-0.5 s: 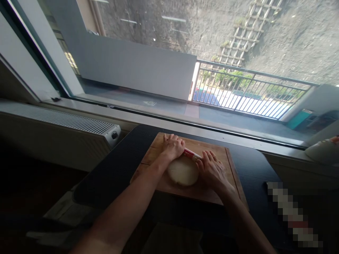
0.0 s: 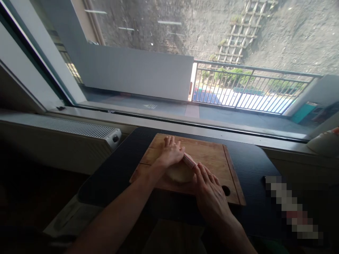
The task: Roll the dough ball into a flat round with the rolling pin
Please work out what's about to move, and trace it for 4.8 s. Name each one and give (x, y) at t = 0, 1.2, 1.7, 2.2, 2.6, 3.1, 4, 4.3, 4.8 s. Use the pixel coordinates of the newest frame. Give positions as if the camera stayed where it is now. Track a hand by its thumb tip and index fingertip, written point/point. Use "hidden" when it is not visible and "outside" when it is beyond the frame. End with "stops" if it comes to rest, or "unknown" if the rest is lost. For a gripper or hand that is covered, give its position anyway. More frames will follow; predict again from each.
wooden rolling pin: (191, 162) (181, 161) (176, 159) (176, 158) (181, 158) (182, 160) (189, 167) (179, 164) (185, 165)
left hand: (186, 148)/(183, 144) (190, 156)/(190, 152) (188, 156)/(189, 145) (175, 183)/(179, 165) (187, 193)/(199, 183) (186, 197)/(197, 192) (190, 212)/(201, 206) (177, 200)/(185, 184) (172, 189)/(183, 182)
right hand: (200, 186)/(193, 166) (264, 213)/(263, 192) (229, 181)/(226, 166) (182, 140)/(183, 139) (185, 147)/(183, 145) (176, 146)/(175, 145) (188, 151)/(184, 150) (169, 148)/(169, 147) (190, 152)/(189, 152)

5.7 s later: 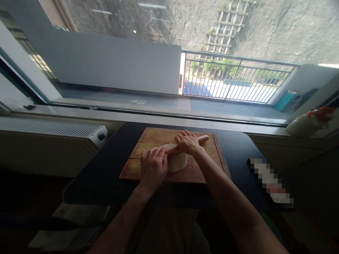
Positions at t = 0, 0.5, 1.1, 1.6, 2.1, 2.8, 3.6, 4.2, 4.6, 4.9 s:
wooden rolling pin: (176, 148) (179, 156) (184, 161) (185, 161) (179, 152) (182, 156) (184, 169) (184, 173) (187, 167) (185, 174)
left hand: (167, 158)/(169, 148) (167, 161)/(168, 152) (175, 173)/(174, 158) (174, 173)/(175, 159) (169, 158)/(171, 150) (171, 157)/(171, 148) (169, 166)/(171, 154) (166, 171)/(169, 157) (177, 150)/(178, 146) (170, 159)/(173, 149)
right hand: (177, 139)/(178, 140) (181, 149)/(182, 146) (185, 158)/(187, 149) (185, 160)/(185, 150) (176, 145)/(177, 143) (181, 154)/(180, 151) (196, 180)/(195, 164) (192, 192)/(192, 170) (194, 178)/(194, 162) (206, 196)/(199, 179)

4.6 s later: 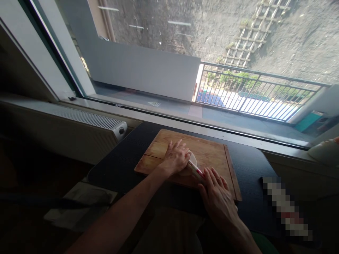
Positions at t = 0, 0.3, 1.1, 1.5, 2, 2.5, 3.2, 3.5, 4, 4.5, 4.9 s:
wooden rolling pin: (197, 171) (194, 178) (189, 194) (179, 191) (178, 196) (176, 187) (167, 184) (171, 188) (158, 180) (161, 179) (159, 175)
left hand: (190, 153)/(190, 150) (182, 161)/(185, 152) (202, 170)/(202, 156) (191, 169)/(193, 156) (181, 177)/(192, 162) (180, 183)/(190, 175) (154, 224)/(167, 193) (151, 230)/(170, 205) (140, 213)/(151, 186) (143, 199)/(153, 180) (143, 190)/(149, 174)
right hand: (203, 184)/(204, 169) (213, 205)/(208, 185) (216, 229)/(213, 208) (242, 206)/(239, 189) (182, 139)/(181, 137) (174, 145)/(175, 139) (164, 146)/(164, 140) (174, 151)/(173, 145) (157, 145)/(159, 141) (170, 153)/(167, 149) (166, 150)/(164, 147)

